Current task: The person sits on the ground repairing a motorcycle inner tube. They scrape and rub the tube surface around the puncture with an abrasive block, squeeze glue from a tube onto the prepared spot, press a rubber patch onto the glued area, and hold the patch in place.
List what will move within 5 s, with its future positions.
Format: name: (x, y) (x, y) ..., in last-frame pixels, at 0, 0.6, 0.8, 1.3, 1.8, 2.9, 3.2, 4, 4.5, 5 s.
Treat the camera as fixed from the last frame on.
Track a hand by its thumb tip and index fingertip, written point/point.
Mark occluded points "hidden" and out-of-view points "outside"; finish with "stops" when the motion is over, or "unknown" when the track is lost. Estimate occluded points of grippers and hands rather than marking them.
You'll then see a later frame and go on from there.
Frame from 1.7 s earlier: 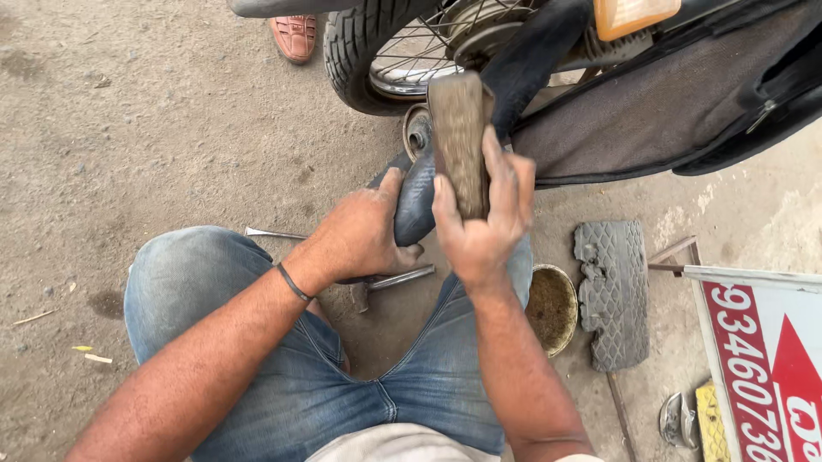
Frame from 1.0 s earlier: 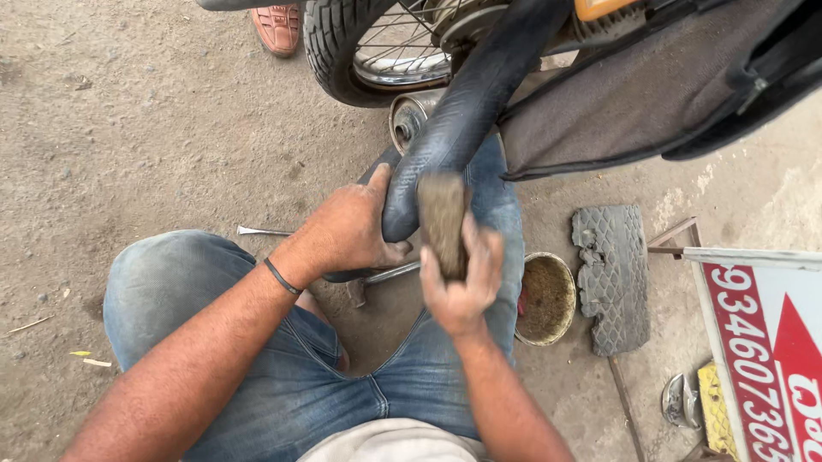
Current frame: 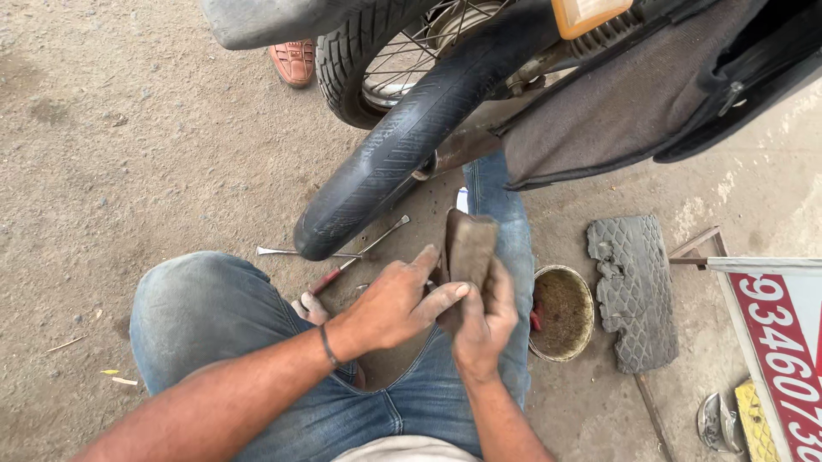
black rubber inner tube: (408, 131) (408, 131) (408, 131) (408, 131) (493, 182) (481, 183) (481, 182) (479, 169) stops
wooden block with maroon sandpaper: (467, 259) (471, 249) (474, 241) (467, 278) (516, 297) (513, 282) (469, 263) (463, 277) (506, 243) (467, 258)
left hand: (464, 294)/(435, 268) (438, 290)/(443, 217) (433, 300)/(440, 226) (371, 180)/(328, 115) (485, 264)/(477, 231) (462, 274)/(437, 225) (452, 268)/(428, 214) (453, 273)/(414, 217) (453, 270)/(409, 209) (447, 268)/(413, 210)
right hand: (470, 286)/(484, 254) (459, 265)/(473, 236) (472, 251)/(483, 223) (473, 261)/(500, 228) (533, 274)/(535, 264) (526, 271)/(535, 276) (482, 248)/(489, 252) (497, 234)/(511, 239) (519, 223)/(522, 230) (495, 233)/(504, 238)

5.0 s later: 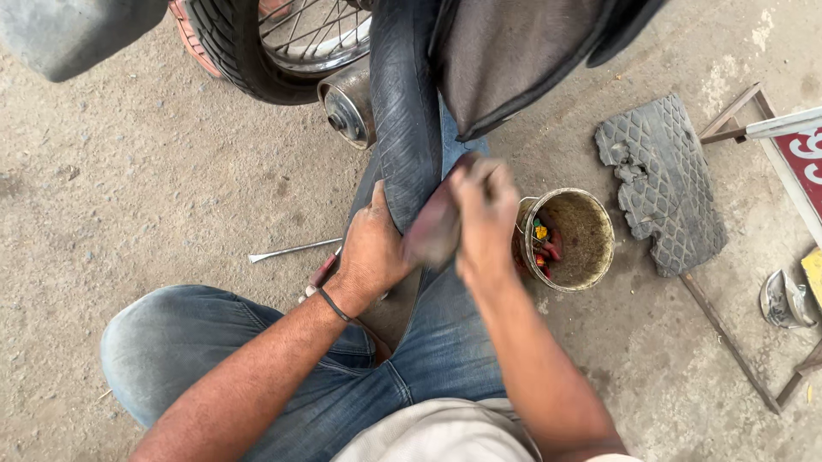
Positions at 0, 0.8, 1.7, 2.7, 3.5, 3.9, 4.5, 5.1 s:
wooden block with maroon sandpaper: (441, 216) (489, 187) (471, 170) (478, 159) (437, 252) (434, 228) (437, 239) (448, 259)
right hand: (464, 180)/(475, 183) (495, 162)/(497, 166) (487, 155)/(494, 162) (495, 152)/(498, 159) (471, 177)/(482, 186) (475, 169)/(482, 178) (465, 177)/(480, 187) (478, 184)/(481, 186)

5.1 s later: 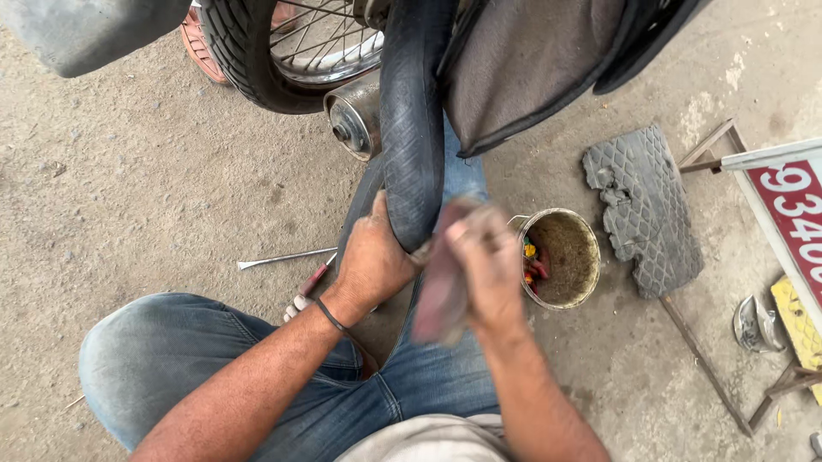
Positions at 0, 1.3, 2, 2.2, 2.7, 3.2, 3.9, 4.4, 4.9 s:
black rubber inner tube: (414, 128) (420, 128) (422, 121) (422, 120) (427, 127) (423, 124) (423, 118) (421, 122) (423, 111)
wooden block with maroon sandpaper: (443, 273) (444, 271) (431, 274) (485, 208) (451, 240) (490, 218) (459, 270) (474, 190) (437, 249)
left hand: (430, 240)/(376, 191) (430, 253)/(384, 187) (426, 260)/(381, 182) (433, 253)/(381, 183) (436, 250)/(386, 190) (441, 256)/(385, 188) (436, 255)/(385, 188) (435, 246)/(386, 191) (420, 227)/(386, 177)
right hand: (476, 202)/(478, 204) (483, 199)/(486, 199) (464, 204)/(479, 220) (498, 179)/(500, 180) (479, 200)/(487, 203) (510, 189)/(506, 184) (481, 208)/(491, 217) (501, 162)/(504, 168) (460, 186)/(472, 201)

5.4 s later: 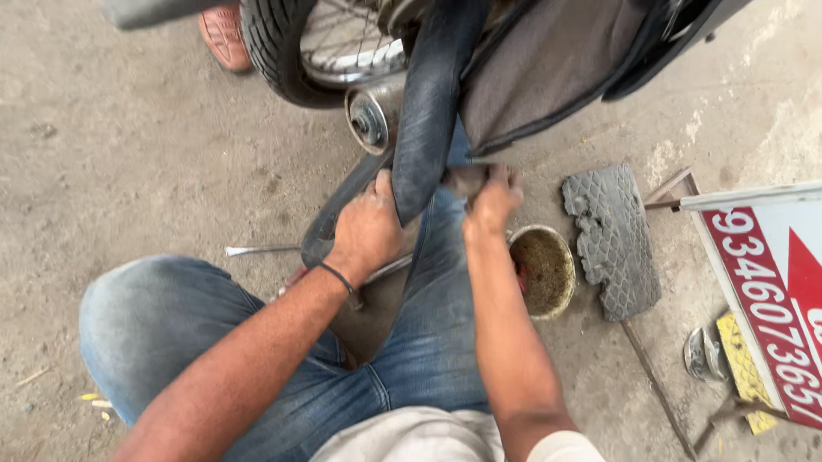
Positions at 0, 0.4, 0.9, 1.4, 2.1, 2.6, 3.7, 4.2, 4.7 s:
wooden block with maroon sandpaper: (467, 180) (456, 217) (437, 207) (463, 220) (442, 244) (466, 187) (473, 235) (458, 205) (443, 250)
left hand: (414, 221)/(383, 178) (415, 227)/(383, 177) (410, 227)/(383, 178) (420, 230)/(385, 180) (414, 226)/(385, 183) (422, 233)/(390, 193) (425, 235)/(385, 190) (429, 238)/(380, 185) (419, 237)/(380, 184)
right hand: (492, 184)/(484, 186) (477, 193)/(481, 196) (470, 177)/(475, 189) (487, 186)/(487, 195) (473, 196)/(476, 200) (493, 175)/(495, 184) (469, 217)/(487, 203) (484, 183)/(488, 193) (468, 205)/(472, 209)

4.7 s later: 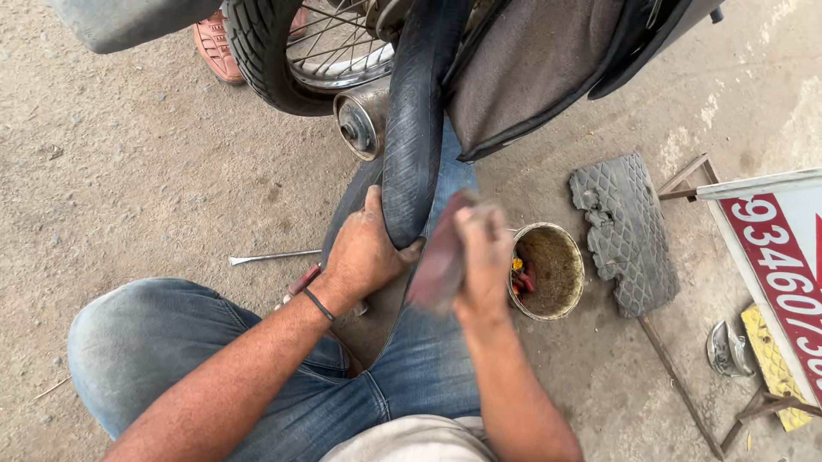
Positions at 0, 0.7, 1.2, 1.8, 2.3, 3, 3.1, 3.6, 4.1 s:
black rubber inner tube: (414, 128) (408, 127) (406, 129) (344, 131) (344, 131) (344, 131) (344, 131) (344, 131) (337, 129)
wooden block with maroon sandpaper: (441, 254) (415, 247) (481, 235) (452, 312) (477, 255) (472, 255) (464, 260) (426, 271) (442, 265)
left hand: (416, 241)/(374, 190) (412, 239)/(362, 181) (425, 247)/(369, 180) (472, 283)/(441, 271) (436, 319)/(454, 233) (470, 296)/(451, 290) (459, 297)/(435, 318) (516, 395)/(517, 375) (332, 245)/(302, 138)
right hand: (465, 207)/(469, 211) (445, 188)/(455, 196) (495, 214)/(506, 218) (453, 315)/(472, 319) (487, 252)/(501, 219) (474, 262)/(509, 202) (461, 255)/(503, 202) (427, 251)/(425, 244) (452, 238)/(454, 232)

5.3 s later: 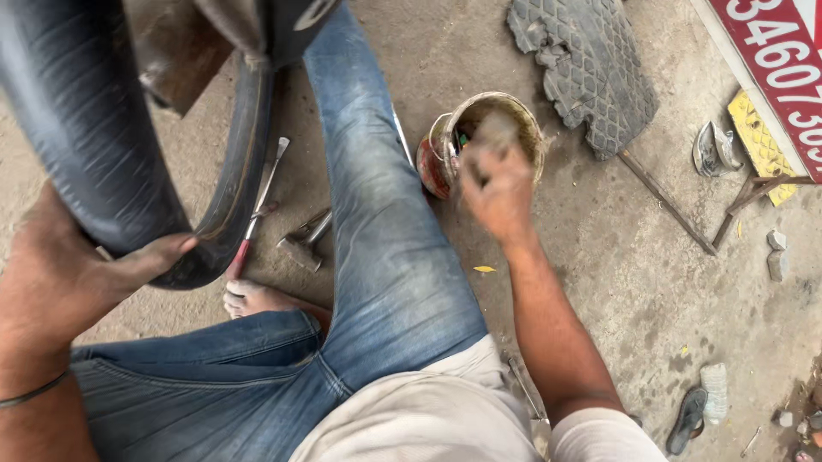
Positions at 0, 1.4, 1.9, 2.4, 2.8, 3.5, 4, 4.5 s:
black rubber inner tube: (90, 128) (76, 149) (40, 120) (61, 83) (61, 83) (61, 83) (61, 83) (107, 43)
red and yellow glue tube: hidden (467, 157) (466, 163) (312, 228) (335, 224) (315, 231) (337, 171) (67, 32)
left hand: (174, 248)/(119, 189) (189, 273)/(160, 227) (247, 283)/(165, 238) (314, 253)/(280, 238) (323, 254)/(295, 220) (320, 261)/(298, 238) (287, 271)/(287, 240) (183, 232)/(91, 157)
right hand: (467, 175)/(470, 167) (455, 159)/(469, 146) (489, 173)/(499, 157) (341, 190)/(340, 201) (326, 181)/(346, 198) (345, 218)/(342, 205) (349, 160)/(331, 170) (18, 54)/(48, 52)

